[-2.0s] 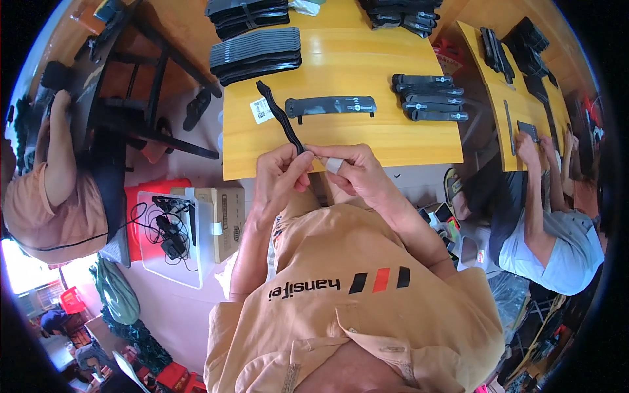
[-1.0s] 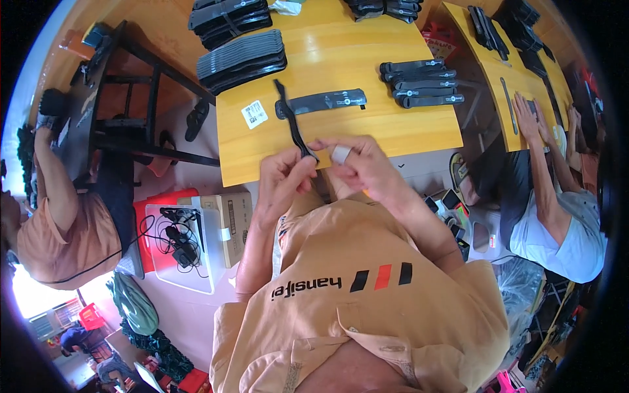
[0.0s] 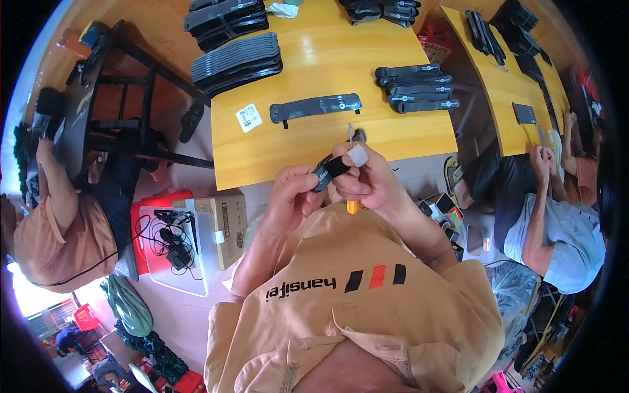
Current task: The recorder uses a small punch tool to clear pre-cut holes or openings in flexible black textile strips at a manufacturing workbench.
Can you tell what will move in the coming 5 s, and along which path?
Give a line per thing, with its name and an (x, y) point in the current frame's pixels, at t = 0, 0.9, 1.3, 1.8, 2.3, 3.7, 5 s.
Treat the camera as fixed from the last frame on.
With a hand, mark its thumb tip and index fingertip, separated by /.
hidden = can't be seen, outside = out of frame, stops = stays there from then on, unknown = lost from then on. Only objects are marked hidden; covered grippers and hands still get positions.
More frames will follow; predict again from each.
layered bunch of black straps: (335, 165) (320, 164) (218, 158) (237, 145) stops
black strap with white logo: hidden (402, 117) (471, 84) (423, 76) (294, 163) (317, 115) (318, 116)
yellow-handled punch tool: (352, 172) (436, 130) (489, 97) (433, 136) (371, 175) (379, 110) (376, 110)
left hand: (309, 174)/(313, 198) (264, 188)/(260, 212) (199, 197)/(211, 215) (253, 183)/(274, 205) (298, 148)/(314, 145) (276, 122)/(273, 122) (276, 121)/(272, 124)
right hand: (349, 160)/(357, 171) (446, 95)/(448, 115) (500, 76)/(494, 85) (448, 99)/(442, 84) (351, 178)/(342, 168) (360, 112)/(361, 111) (361, 112)/(361, 110)

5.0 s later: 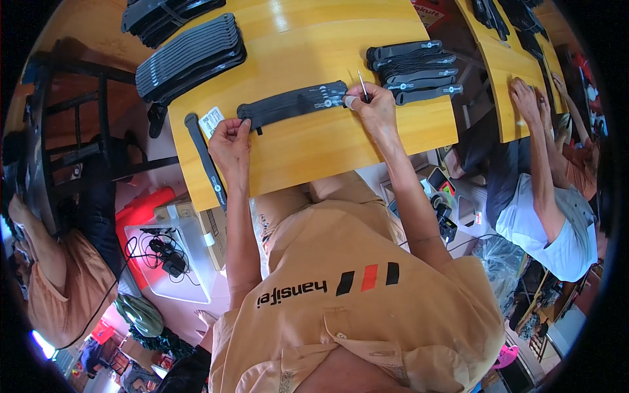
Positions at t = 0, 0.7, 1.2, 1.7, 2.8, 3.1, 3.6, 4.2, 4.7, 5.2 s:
layered bunch of black straps: (205, 159) (205, 159) (205, 159) (205, 159) (205, 159) (205, 159) (205, 159) (207, 156) (214, 173) (227, 183)
black strap with white logo: (297, 109) (295, 109) (296, 108) (297, 109) (293, 113) (277, 117) (295, 109) (290, 122) stops
yellow-handled punch tool: (367, 96) (366, 97) (365, 96) (365, 96) (348, 68) (349, 75) (337, 69) (341, 66) (329, 120) (310, 203)
left hand: (247, 121)/(244, 124) (248, 120)/(243, 124) (248, 120)/(242, 125) (248, 120)/(243, 125) (290, 105)/(269, 84) (317, 110)/(302, 79) (305, 115)/(286, 83) (226, 151)/(194, 143) (230, 183)/(225, 182) (257, 188)/(262, 173)
right hand: (347, 99)/(348, 97) (348, 98)/(350, 96) (348, 98)/(350, 97) (348, 98)/(350, 96) (341, 65)/(343, 62) (319, 64)/(321, 59) (322, 64)/(321, 59) (322, 59)/(322, 53) (284, 177)/(278, 166) (286, 195)/(282, 191)

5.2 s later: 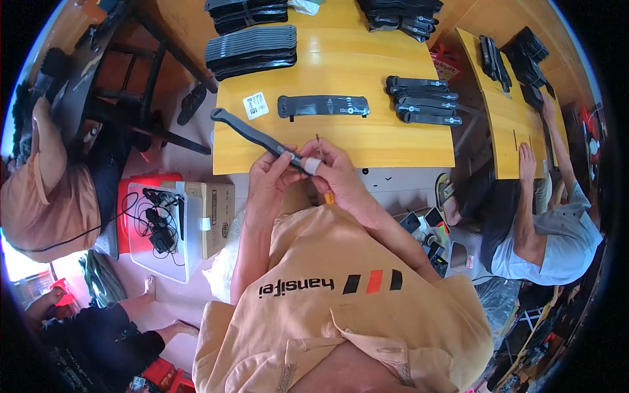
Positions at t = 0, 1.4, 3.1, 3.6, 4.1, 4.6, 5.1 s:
layered bunch of black straps: (260, 139) (243, 122) (245, 118) (261, 109) (261, 106) (265, 105) (270, 87)
yellow-handled punch tool: (324, 173) hidden hidden hidden hidden hidden (336, 191)
left hand: (283, 152)/(289, 145) (283, 134)/(284, 129) (303, 141)/(300, 131) (310, 142)/(311, 146) (310, 149)/(313, 161) (308, 147)/(310, 164) (314, 148)/(303, 160)
right hand: (307, 160)/(304, 158) (338, 164)/(315, 140) (335, 169)/(314, 137) (339, 162)/(320, 139) (342, 169)/(319, 145) (333, 171)/(314, 143) (326, 165)/(309, 147)

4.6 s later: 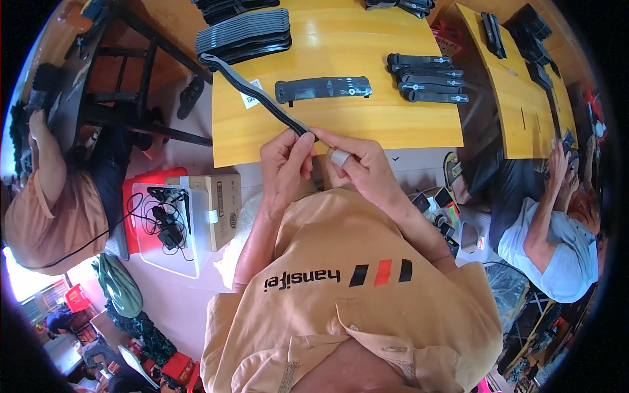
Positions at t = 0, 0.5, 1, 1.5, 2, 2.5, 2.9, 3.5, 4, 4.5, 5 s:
layered bunch of black straps: (258, 94) (261, 75) (267, 76) (273, 86) (316, 92) (336, 106) (342, 106) (346, 99) (360, 118) (238, 150) (237, 124)
black strap with white logo: hidden hidden hidden hidden hidden hidden hidden hidden (387, 111) (506, 53) (435, 89)
yellow-handled punch tool: hidden (340, 178) (341, 173) (341, 167) (352, 165) (365, 163) (355, 150) (387, 145) (411, 141) (519, 89) (469, 108)
left hand: (307, 134)/(311, 152) (314, 134)/(303, 148) (311, 130)/(303, 145) (300, 125)/(301, 150) (325, 155)/(325, 179) (332, 157)/(325, 187) (335, 142)/(324, 167) (340, 138)/(340, 167) (314, 144)/(308, 173) (209, 193)/(217, 212) (228, 160)/(248, 180)
right hand: (335, 158)/(314, 129) (328, 152)/(309, 133) (332, 148)/(316, 126) (328, 148)/(315, 152) (332, 168)/(335, 171) (342, 168)/(347, 180) (342, 143)/(348, 157) (352, 153)/(354, 155) (422, 101)/(421, 120) (543, 71)/(536, 86) (471, 105)/(473, 113)

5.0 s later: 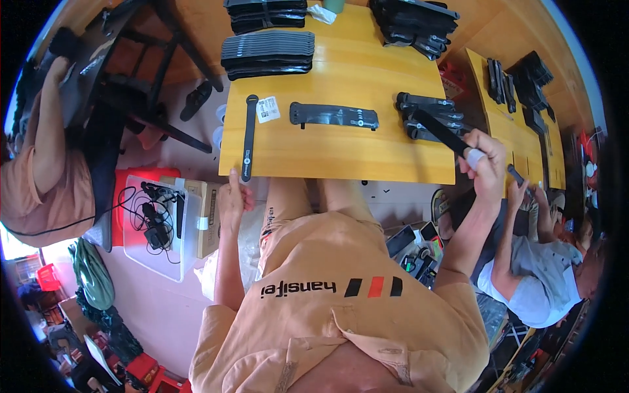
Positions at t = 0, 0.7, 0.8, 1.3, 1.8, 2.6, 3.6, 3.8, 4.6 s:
black strap with white logo: (439, 131) (312, 162) (308, 160) (327, 159) (334, 131) stops
yellow-handled punch tool: (466, 149) (389, 172) (380, 177) (394, 166) (393, 136) (388, 134) (387, 132) (388, 131) hidden
left hand: (233, 170)/(248, 193) (332, 154)/(343, 158) (334, 153)/(344, 156) (297, 152)/(301, 149) (291, 130)/(292, 127) (293, 124)/(288, 124) stops
right hand: (468, 148)/(469, 155) (368, 177)/(370, 169) (362, 171)/(363, 166) (378, 158)/(377, 161) (378, 134)/(376, 133) (374, 132)/(375, 131) stops

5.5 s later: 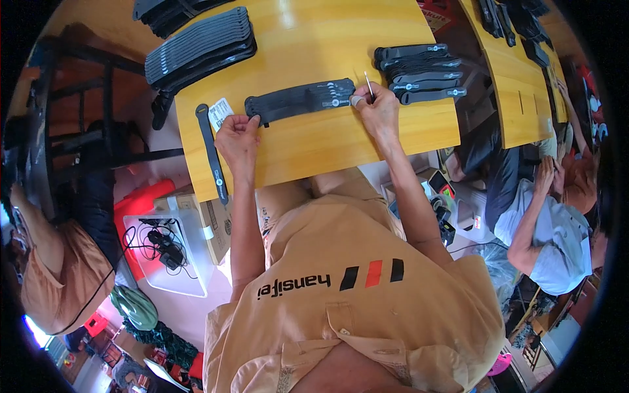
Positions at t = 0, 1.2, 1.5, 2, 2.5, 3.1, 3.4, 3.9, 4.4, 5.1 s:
layered bunch of black straps: (211, 152) (211, 152) (211, 152) (211, 152) (211, 152) (211, 152) (211, 152) (211, 152) (211, 152) (215, 166)
yellow-handled punch tool: (371, 94) (345, 68) (354, 68) (345, 139) (342, 145) (340, 145) (342, 142) (342, 145) (343, 144) (322, 163)
left hand: (256, 115)/(251, 121) (317, 117)/(294, 80) (303, 119)/(279, 85) (244, 230)/(248, 235) (260, 233)/(254, 233) (257, 224)/(253, 221) (260, 225)/(259, 221) (272, 251)/(274, 248) (231, 232)/(240, 236) (230, 165)/(228, 169)
right hand: (355, 97)/(358, 97) (328, 64)/(328, 59) (340, 64)/(338, 57) (329, 138)/(324, 129) (327, 145)/(324, 137) (326, 144)/(324, 136) (329, 142)/(326, 134) (329, 144)/(324, 134) (332, 141)/(326, 130) (303, 165)/(299, 144)

